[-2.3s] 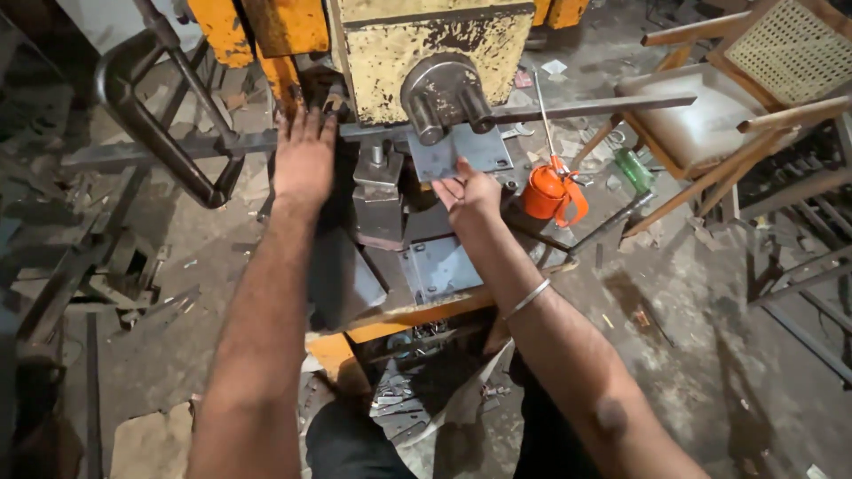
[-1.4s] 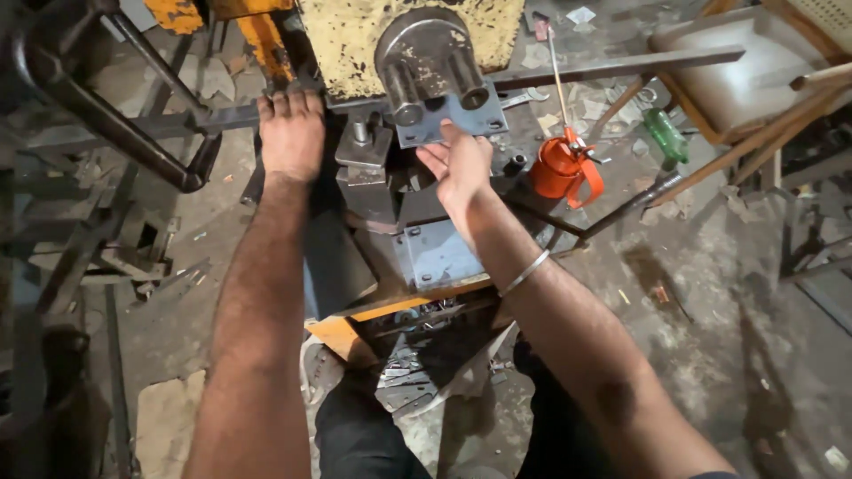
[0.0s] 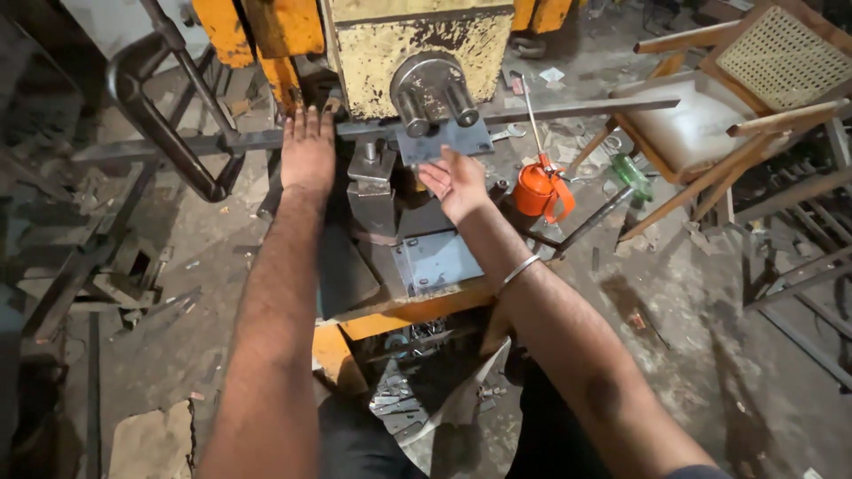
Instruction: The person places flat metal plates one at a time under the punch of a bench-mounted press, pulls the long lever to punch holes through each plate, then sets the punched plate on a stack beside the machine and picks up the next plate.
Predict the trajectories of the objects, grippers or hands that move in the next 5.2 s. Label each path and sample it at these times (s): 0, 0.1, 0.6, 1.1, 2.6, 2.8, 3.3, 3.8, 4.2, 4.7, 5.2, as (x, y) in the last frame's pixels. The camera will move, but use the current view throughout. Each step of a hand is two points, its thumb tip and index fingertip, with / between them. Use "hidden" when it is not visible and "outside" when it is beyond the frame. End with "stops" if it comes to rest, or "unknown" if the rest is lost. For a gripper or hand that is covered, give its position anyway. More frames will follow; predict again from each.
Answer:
gray rectangular metal plate: (443, 134) (444, 140) (453, 273) stops
gray rectangular metal plate: (339, 273) (339, 273) (339, 273) (322, 288) (340, 287) (376, 315) (454, 173) (451, 155) (448, 152) stops
left hand: (325, 138)/(324, 110) (319, 142)/(322, 112) (369, 308)/(332, 279) (324, 299)/(293, 299) (305, 313)/(310, 309) (350, 326)/(358, 317) (300, 171)/(292, 140) (330, 149)/(325, 125) stops
right hand: (446, 147)/(443, 151) (449, 157)/(444, 161) (464, 283)/(459, 288) (407, 323)/(406, 306) (363, 309)/(373, 266) (405, 334)/(409, 292) (468, 192)/(465, 188) (458, 166)/(457, 165) (455, 163)/(453, 159) (450, 161)/(450, 160) (449, 158)/(447, 155)

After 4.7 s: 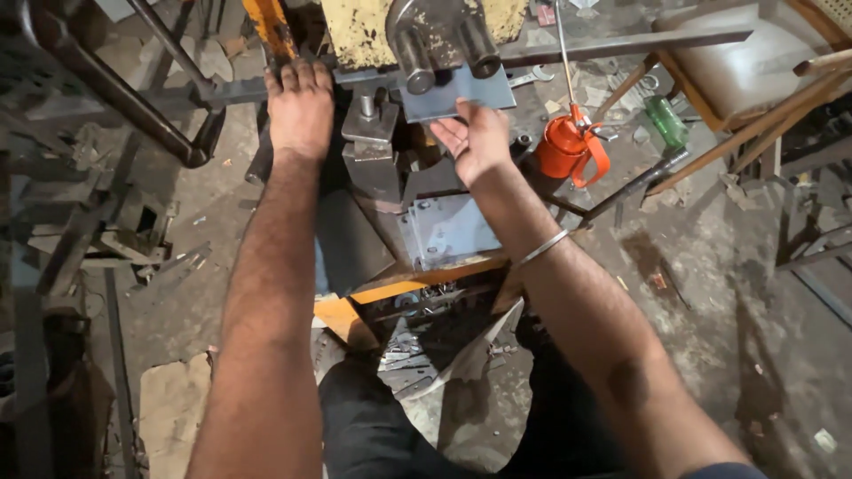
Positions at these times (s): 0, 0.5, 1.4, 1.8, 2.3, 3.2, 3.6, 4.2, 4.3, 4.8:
gray rectangular metal plate: (457, 88) (459, 84) (453, 87) (451, 79) (459, 153) (485, 152) (464, 93) (463, 81) stops
left hand: (318, 89)/(311, 60) (320, 90)/(313, 60) (316, 89)/(307, 60) (315, 91)/(309, 53) (302, 191)/(308, 195) (307, 158)/(319, 170) (321, 82)/(319, 43) (325, 81)/(322, 50) stops
right hand: (463, 100)/(462, 99) (461, 97)/(459, 92) (462, 100)/(457, 100) (459, 93)/(456, 95) (475, 167)/(469, 168) (493, 160)/(490, 155) (472, 108)/(469, 106) (462, 90)/(465, 89) (462, 90)/(465, 91) (459, 86)/(460, 85)

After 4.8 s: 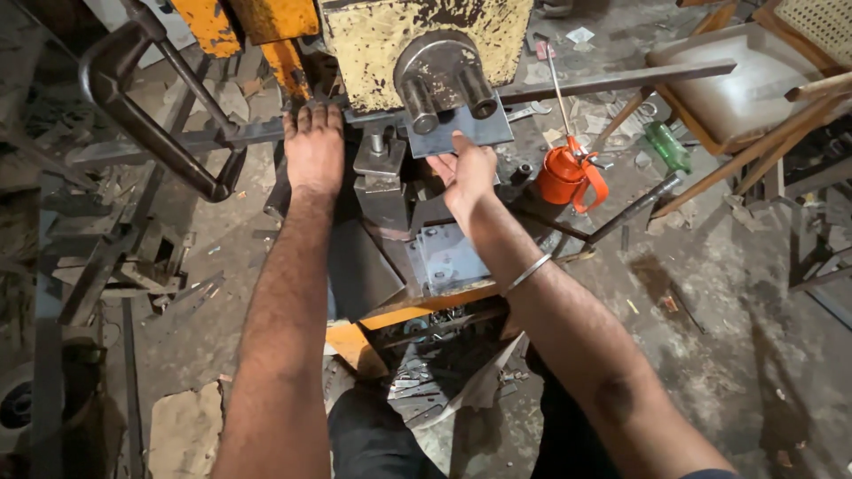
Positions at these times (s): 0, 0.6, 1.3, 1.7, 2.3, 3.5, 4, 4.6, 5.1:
gray rectangular metal plate: (459, 125) (461, 127) (455, 126) (450, 122) (458, 264) (455, 121) stops
left hand: (332, 130)/(328, 104) (331, 130)/(328, 102) (326, 130)/(319, 101) (320, 145)/(321, 103) (444, 291)/(436, 270) (326, 127)/(317, 101) stops
right hand: (459, 132)/(459, 131) (457, 133)/(455, 133) (456, 130)/(451, 137) (455, 134)/(451, 145) (498, 261)/(492, 279) (461, 127)/(462, 126) (459, 127)/(457, 127) stops

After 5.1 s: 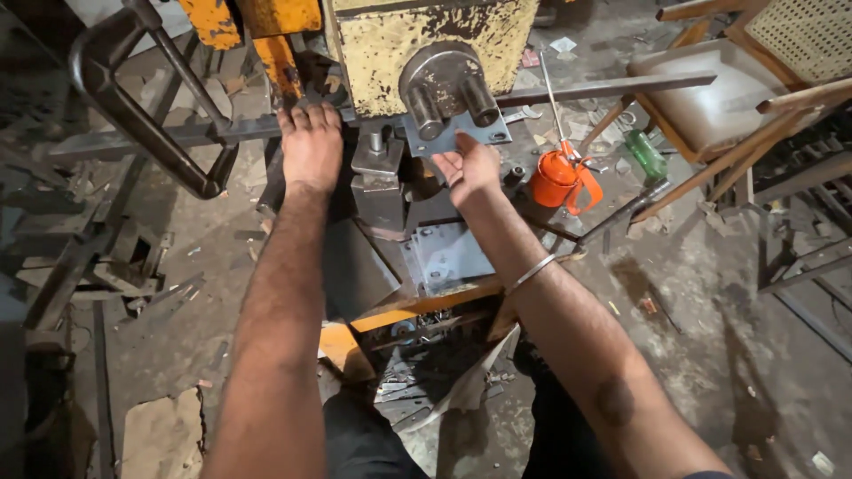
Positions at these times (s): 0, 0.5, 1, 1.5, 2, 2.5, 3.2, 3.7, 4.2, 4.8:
gray rectangular metal plate: (458, 125) (448, 121) (459, 245) (429, 286) (471, 155) (462, 127) (456, 126) stops
left hand: (328, 128)/(319, 102) (323, 124)/(315, 96) (374, 281)/(394, 296) (431, 295)/(447, 319) (325, 142)/(317, 104) (334, 126)/(327, 104) (332, 127)/(323, 104) (332, 128)/(324, 105) (325, 127)/(316, 105) (324, 126)/(315, 107)
right hand: (461, 132)/(457, 133) (458, 133)/(455, 138) (484, 265)/(480, 267) (478, 312)/(476, 297) (483, 171)/(482, 179) (467, 135)/(469, 138) (460, 134)/(461, 134) (457, 132)/(459, 130) (455, 134)/(453, 137) (456, 134)/(455, 140)

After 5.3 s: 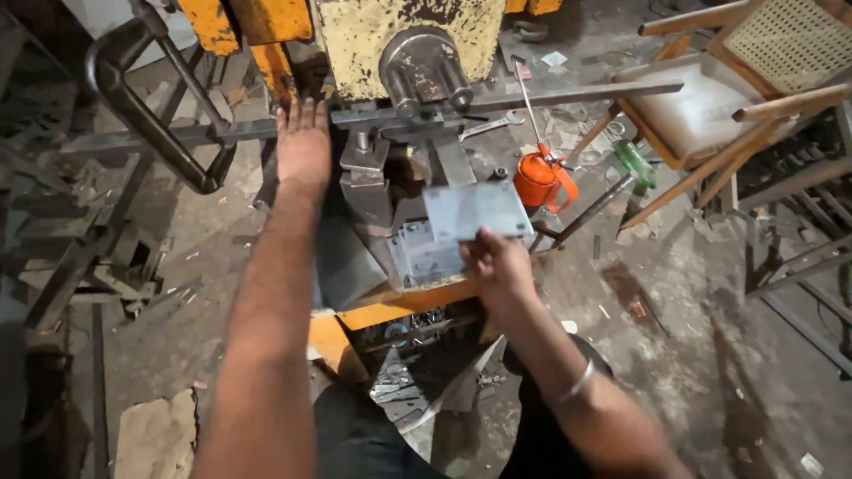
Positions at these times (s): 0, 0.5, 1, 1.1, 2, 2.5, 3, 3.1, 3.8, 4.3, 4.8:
gray rectangular metal plate: (477, 214) (460, 248) (453, 240) stops
gray rectangular metal plate: (346, 259) (346, 259) (354, 259) (348, 261) (463, 144) (447, 131) (446, 132) (444, 132) (444, 128) (440, 126) (437, 131)
left hand: (319, 139)/(317, 101) (381, 292)/(343, 260) (371, 307)/(365, 277) (350, 305)/(356, 279) (307, 139)/(292, 117) (326, 127)/(320, 102) (326, 128)/(320, 104) (325, 128)/(319, 105) (325, 126)/(318, 104) (323, 126)/(316, 103) (316, 125)/(312, 98)
right hand: (482, 227)/(478, 229) (470, 269)/(467, 285) (439, 310)/(433, 312) (426, 311)/(419, 311) (480, 150)/(477, 157) (461, 128)/(461, 129) (445, 133)/(454, 134) (445, 133)/(451, 132) (445, 130)/(452, 130) (441, 130)/(441, 125) (450, 143)/(449, 145)

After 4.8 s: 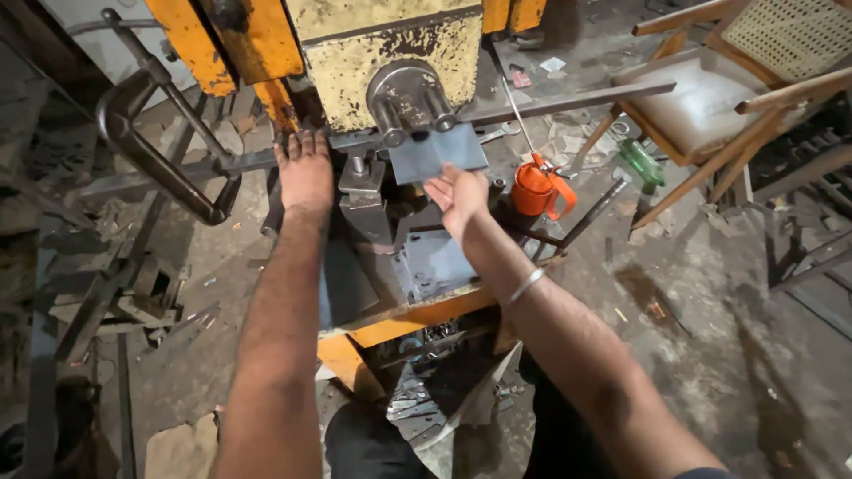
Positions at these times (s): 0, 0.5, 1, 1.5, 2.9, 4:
gray rectangular metal plate: (437, 152) (426, 275) (453, 240) (440, 155) (434, 143) (442, 166)
left hand: (318, 156)/(313, 132) (403, 293)/(422, 306) (387, 236)/(412, 250) (319, 152)/(313, 128) (319, 154)/(310, 135) (311, 158)/(297, 122)
right hand: (448, 164)/(448, 165) (462, 279)/(455, 278) (469, 234)/(471, 235) (446, 168)/(450, 168) (437, 149)/(439, 145) (454, 178)/(451, 182)

